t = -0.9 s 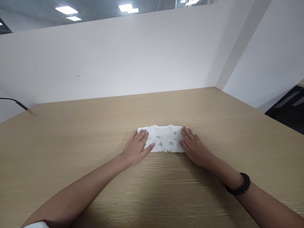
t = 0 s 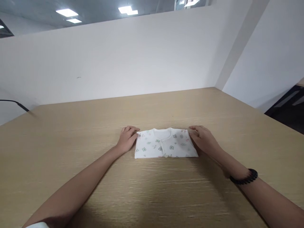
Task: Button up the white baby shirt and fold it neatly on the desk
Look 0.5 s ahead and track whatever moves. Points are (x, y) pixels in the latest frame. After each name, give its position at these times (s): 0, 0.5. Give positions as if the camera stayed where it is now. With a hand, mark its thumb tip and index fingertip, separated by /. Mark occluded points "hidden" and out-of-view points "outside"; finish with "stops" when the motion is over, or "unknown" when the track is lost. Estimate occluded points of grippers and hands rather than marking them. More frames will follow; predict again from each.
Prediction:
left hand: (137, 134)/(140, 132) (141, 139)/(139, 134)
right hand: (190, 131)/(187, 130) (186, 138)/(188, 135)

